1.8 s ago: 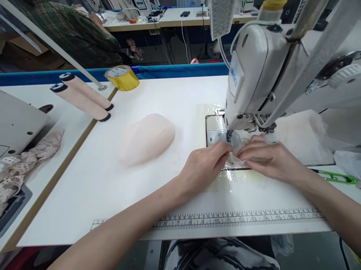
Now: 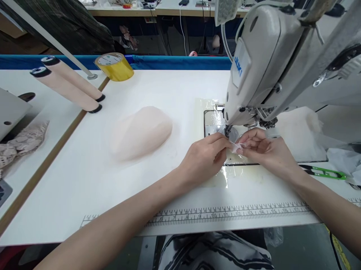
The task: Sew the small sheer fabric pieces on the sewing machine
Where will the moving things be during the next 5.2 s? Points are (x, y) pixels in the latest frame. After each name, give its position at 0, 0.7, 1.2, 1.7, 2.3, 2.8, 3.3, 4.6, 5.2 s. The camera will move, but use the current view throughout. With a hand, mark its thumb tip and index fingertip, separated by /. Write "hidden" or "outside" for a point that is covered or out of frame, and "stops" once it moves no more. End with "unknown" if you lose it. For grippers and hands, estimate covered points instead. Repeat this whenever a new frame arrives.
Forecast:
small sheer fabric piece: (234, 149) (235, 150) (234, 148) (232, 145) (231, 144) (232, 145) (231, 145) (237, 139) (236, 140)
left hand: (225, 148)/(235, 150) (235, 155)/(232, 153) (227, 151)/(232, 154) (222, 152)/(233, 152) (226, 150)/(232, 153) (224, 149)/(230, 153) (222, 153)/(230, 147) (224, 140)/(231, 134) (224, 140)/(227, 139)
right hand: (236, 151)/(241, 145) (235, 152)/(239, 148) (237, 147)/(244, 152) (240, 150)/(237, 147) (239, 150)/(233, 148) (245, 148)/(237, 146) (259, 172)/(247, 170) (256, 138)/(248, 143) (245, 144)/(242, 137)

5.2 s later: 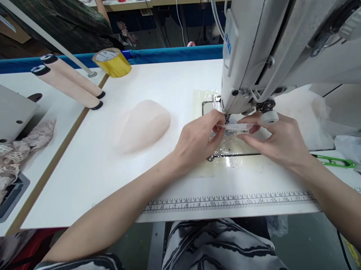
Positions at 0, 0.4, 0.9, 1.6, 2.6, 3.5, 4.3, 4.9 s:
small sheer fabric piece: (232, 129) (231, 138) (228, 134) (227, 134) (231, 135) (230, 132) stops
left hand: (220, 129)/(223, 128) (223, 140)/(225, 138) (222, 139)/(224, 140) (227, 144)/(227, 143) (223, 143)/(227, 142) (220, 134)/(227, 129) (221, 130)/(223, 133) (222, 132)/(222, 137)
right hand: (243, 133)/(239, 126) (244, 136)/(237, 141) (245, 137)/(237, 144) (239, 135)/(233, 132) (245, 134)/(241, 137) (244, 131)/(235, 129) stops

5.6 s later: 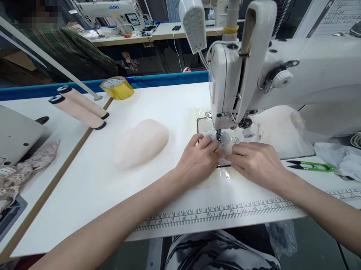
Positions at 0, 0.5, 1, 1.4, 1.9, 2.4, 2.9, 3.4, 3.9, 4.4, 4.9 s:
small sheer fabric piece: (223, 152) (220, 147) (221, 147) (222, 147) (220, 146) (219, 146) stops
left hand: (218, 155)/(223, 152) (216, 162)/(223, 151) (216, 161)/(224, 152) (217, 159)/(224, 149) (215, 159)/(223, 153) (215, 160)/(222, 151) (215, 155)/(219, 145) stops
right hand: (233, 154)/(235, 163) (230, 159)/(225, 161) (231, 157)/(225, 162) (232, 154)/(226, 159) (231, 153)/(225, 156) (231, 151)/(224, 152) (225, 151)/(223, 149) (232, 142)/(223, 144) (231, 147)/(223, 148) (234, 147)/(223, 148) (234, 146)/(223, 146)

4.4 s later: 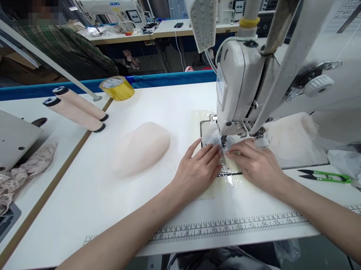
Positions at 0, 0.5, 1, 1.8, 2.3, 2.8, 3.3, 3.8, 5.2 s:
small sheer fabric piece: (223, 151) (223, 150) (222, 149) (225, 158) (221, 163) (222, 165) (223, 167) (225, 167) (221, 172)
left hand: (221, 164)/(225, 153) (222, 163)/(223, 151) (221, 155)/(220, 142) (214, 166)/(211, 158) (214, 152)/(214, 151) (212, 168)/(224, 159) (223, 166)/(221, 165) (218, 164)/(225, 164) (220, 167)/(219, 170)
right hand: (241, 154)/(228, 154) (241, 153)/(229, 152) (240, 151)/(229, 151) (243, 154)/(233, 151) (232, 169)/(225, 160) (233, 168)/(226, 159) (228, 166)/(228, 160) (231, 165)/(229, 164) (232, 171)/(226, 169)

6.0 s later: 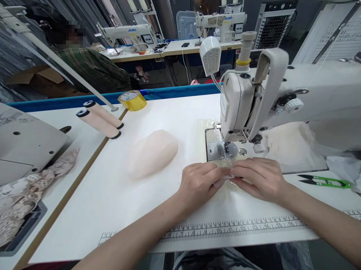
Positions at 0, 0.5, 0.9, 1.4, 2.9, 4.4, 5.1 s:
small sheer fabric piece: (227, 178) (228, 181) (225, 165) (227, 159) stops
left hand: (225, 173)/(228, 173) (232, 180)/(228, 184) (226, 172)/(224, 151) (229, 173)/(234, 164) (231, 167)/(233, 157) (211, 167)/(221, 172) (230, 160)/(222, 169)
right hand: (235, 176)/(230, 174) (240, 178)/(235, 182) (233, 161)/(236, 166) (238, 159)/(231, 158) (242, 160)/(234, 155) (237, 160)/(233, 161) (238, 156)/(236, 157)

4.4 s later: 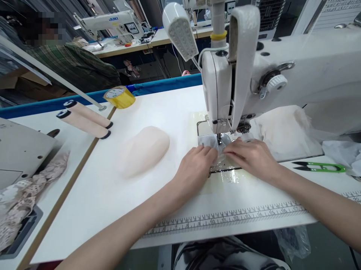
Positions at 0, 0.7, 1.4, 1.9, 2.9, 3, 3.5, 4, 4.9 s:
small sheer fabric piece: (220, 152) (221, 150) (220, 150) (219, 147) (219, 145) (219, 145) (218, 145) (213, 157) (220, 148)
left hand: (202, 162)/(213, 165) (220, 152)/(214, 163) (218, 163)/(224, 155) (216, 156)/(222, 150) (217, 158)/(221, 150) (217, 157)/(222, 151) (217, 157)/(220, 148) (209, 152)/(206, 153) (213, 159)/(222, 151)
right hand: (228, 152)/(224, 154) (230, 148)/(228, 149) (230, 154)/(228, 157) (230, 147)/(225, 144) (236, 149)/(225, 144) (237, 149)/(224, 143) (237, 148)/(224, 140) (222, 164)/(215, 158) (228, 149)/(225, 140)

